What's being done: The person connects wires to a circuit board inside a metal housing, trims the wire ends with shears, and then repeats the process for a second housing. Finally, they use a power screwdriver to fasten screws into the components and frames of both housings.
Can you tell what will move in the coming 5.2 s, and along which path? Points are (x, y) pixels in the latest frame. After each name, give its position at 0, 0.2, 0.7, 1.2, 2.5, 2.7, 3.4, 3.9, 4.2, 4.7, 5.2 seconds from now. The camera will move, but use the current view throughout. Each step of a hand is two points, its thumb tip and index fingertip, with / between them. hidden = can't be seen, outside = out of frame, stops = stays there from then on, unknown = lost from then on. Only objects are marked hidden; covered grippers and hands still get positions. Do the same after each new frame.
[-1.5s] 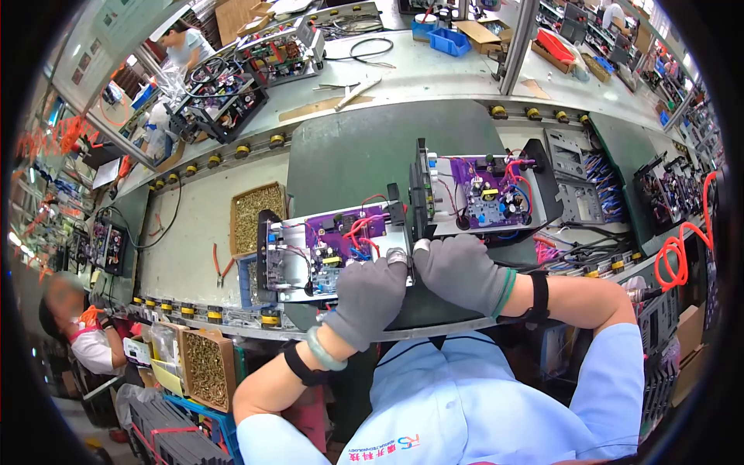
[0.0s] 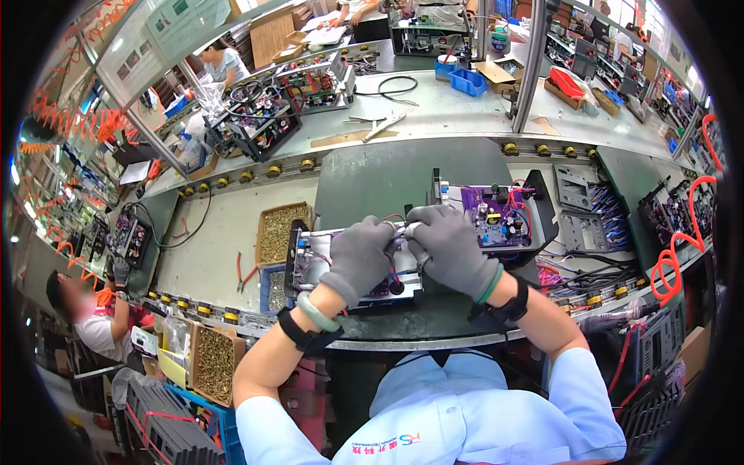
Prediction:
black power cord: hidden hidden hidden hidden hidden hidden hidden (583, 272) (603, 262) (623, 228) (617, 256)
left hand: (395, 239)/(389, 236) (391, 244)/(385, 242) (392, 245)/(385, 243) (391, 248)/(389, 244) (387, 245)/(382, 244) (385, 245)/(384, 242) (439, 273)/(437, 232) (453, 274)/(436, 231) (459, 274)/(440, 230) (445, 274)/(435, 232) (530, 218)/(538, 172)
right hand: (417, 245)/(415, 234) (425, 238)/(420, 210) (425, 240)/(419, 214) (424, 239)/(420, 217) (431, 231)/(417, 205) (430, 233)/(414, 206) (570, 188)/(571, 169) (580, 264)/(577, 258) (576, 256)/(577, 250) (590, 209)/(587, 197) (561, 217)/(561, 211)

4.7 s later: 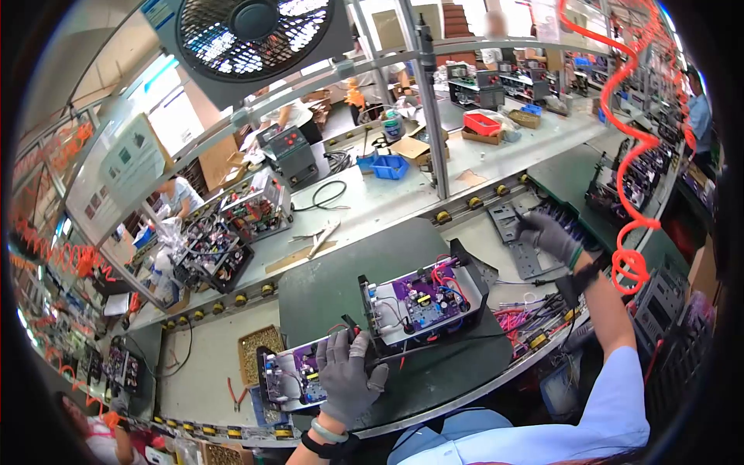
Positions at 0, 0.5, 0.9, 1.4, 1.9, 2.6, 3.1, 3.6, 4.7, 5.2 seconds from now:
black power cord: (558, 246) (557, 277) (560, 268) (558, 268) (547, 267) (557, 277) (552, 272) stops
left hand: (384, 365)/(363, 335) (426, 304)/(414, 267) (461, 293)/(462, 285) (468, 291)/(467, 283) (466, 293)/(464, 287) (472, 298)/(467, 288) (453, 251)/(454, 246) (456, 251)/(457, 250) (451, 269)/(445, 271) (462, 259)/(458, 261)
right hand: (520, 246)/(515, 235) (491, 270)/(489, 264) (487, 274)/(487, 268) (490, 277)/(488, 272) (484, 277)/(484, 270) (488, 284)/(485, 271) (479, 243)/(473, 219) (473, 250)/(469, 242) (467, 258)/(467, 252) (463, 244)/(460, 235)

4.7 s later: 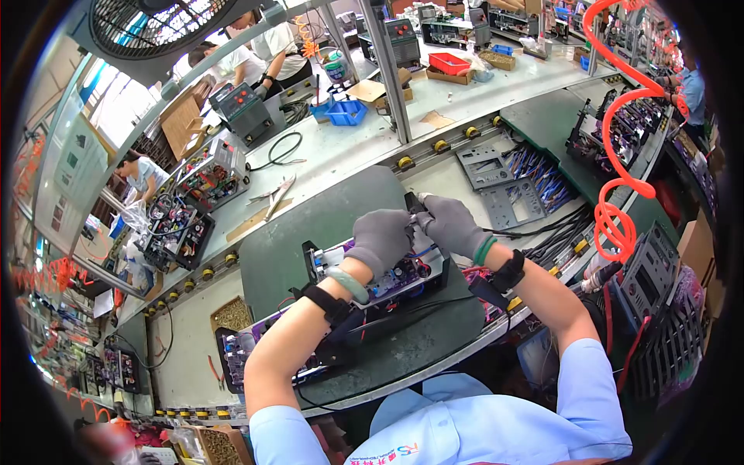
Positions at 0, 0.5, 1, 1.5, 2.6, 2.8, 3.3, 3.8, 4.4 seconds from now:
black metal housing with purple circuit board: (270, 349) (270, 349) (270, 349) (270, 349) (283, 342) (282, 339) (278, 297) (292, 348) (292, 347)
black metal housing with purple circuit board: (377, 270) (377, 270) (377, 270) (377, 270) (379, 271) (377, 260) (364, 221) (386, 276) (386, 276)
black power cord: (432, 303) (432, 303) (432, 303) (432, 303) (432, 303) (399, 299) (334, 204) (383, 263) (427, 233)
black power cord: (521, 234) (521, 234) (521, 234) (521, 234) (512, 243) (509, 234) (477, 182) (488, 215) (488, 215)
left hand: (406, 229)/(400, 231) (415, 221)/(412, 221) (406, 220)/(406, 217) (398, 232)/(398, 230) (271, 393)/(256, 376) (263, 367)/(253, 358) (241, 319)/(235, 326) (256, 371)/(258, 368) (248, 367)/(252, 368)
right hand: (424, 216)/(425, 208) (413, 204)/(408, 193) (418, 211)/(418, 203) (422, 219)/(425, 209) (388, 291)/(377, 276) (384, 287)/(366, 270) (346, 192)/(349, 187) (380, 235)/(370, 214) (492, 294)/(491, 291)

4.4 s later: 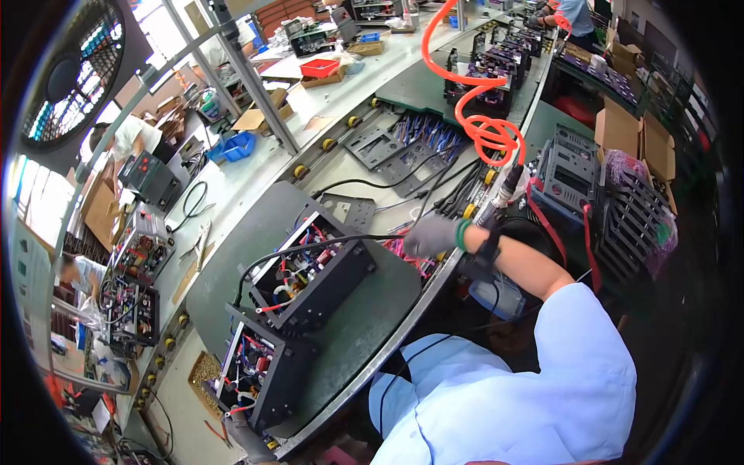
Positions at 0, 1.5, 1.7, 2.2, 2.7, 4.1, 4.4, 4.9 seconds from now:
shears with green and red handles: (409, 256) (388, 277) (405, 288) (398, 295) (390, 302) (287, 274) (267, 302) (246, 360)
left hand: (231, 408)/(237, 408) (263, 294)/(252, 290) (284, 283)/(268, 276) unknown
right hand: (412, 250)/(412, 248) (395, 258)/(393, 253) (407, 271)/(403, 267) unknown

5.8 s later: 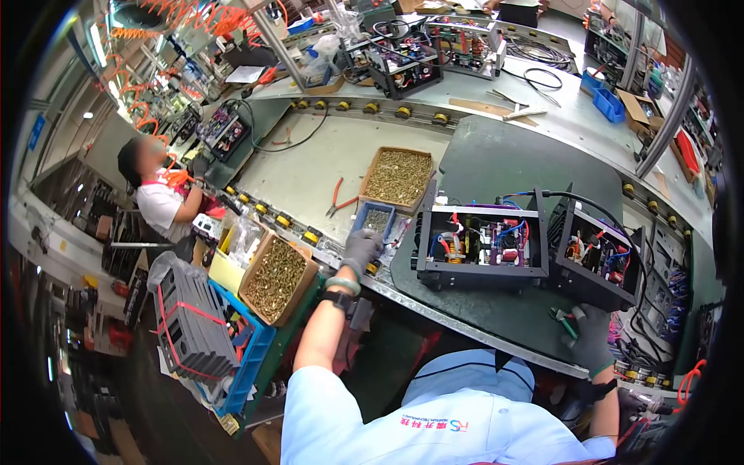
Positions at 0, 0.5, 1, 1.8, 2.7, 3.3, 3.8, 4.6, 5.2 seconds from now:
shears with green and red handles: (565, 322) (601, 327) hidden hidden hidden hidden hidden hidden hidden
silver pneumatic screwdriver: (651, 405) hidden hidden (642, 396) (639, 367) (634, 339) (626, 338) (643, 269) (639, 280)
small brass screw: hidden hidden hidden hidden hidden hidden hidden (540, 269) (534, 291)
left hand: (382, 238)/(383, 240) (298, 260)/(297, 264) (289, 275)/(282, 259) (495, 253)/(491, 237) unknown
right hand: (568, 340)/(576, 311) (605, 333)/(611, 317) (624, 336)/(630, 321) (638, 387)/(642, 382) unknown

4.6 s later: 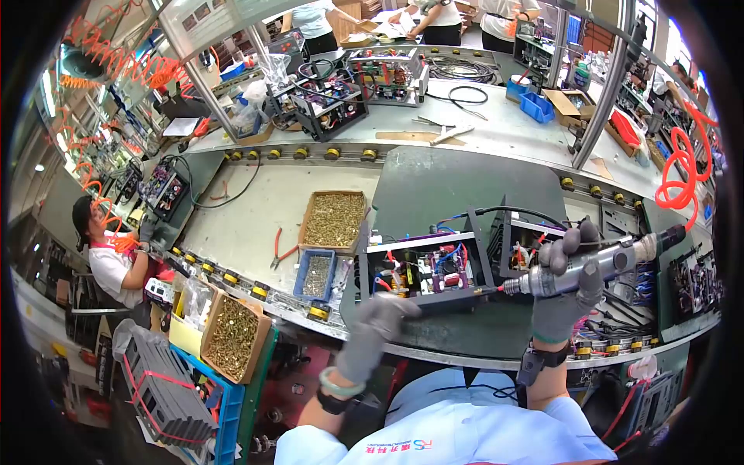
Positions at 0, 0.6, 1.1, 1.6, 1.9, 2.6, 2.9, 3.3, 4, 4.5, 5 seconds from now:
silver pneumatic screwdriver: (587, 266) (585, 277) (583, 279) (588, 277) (572, 247) (461, 202) (438, 197) (420, 202) (594, 296) (600, 304) (597, 309)
small brass screw: (479, 292) (477, 313) (481, 320) (488, 318) (475, 296) hidden hidden hidden hidden hidden hidden
small brass screw: hidden hidden hidden hidden hidden hidden hidden hidden (467, 312) (481, 309) (484, 316)
left hand: (401, 300)/(415, 305) (425, 264)/(425, 267) (386, 257)/(380, 254) (407, 280)/(386, 276) (408, 265)/(397, 262) (414, 268)/(395, 265) (411, 263)/(397, 261) (329, 298)/(334, 285) (456, 310)/(468, 302) (466, 303)/(487, 304) (466, 300)/(491, 310)
right hand: (590, 265)/(580, 219) (576, 281)/(570, 235) (576, 281)/(571, 239) (576, 278)/(572, 240) (547, 252)/(546, 215) (422, 221)/(430, 203) (406, 221)/(411, 198) (394, 230)/(395, 207) (562, 308)/(567, 258) (577, 323)/(576, 265) (568, 320)/(574, 261)

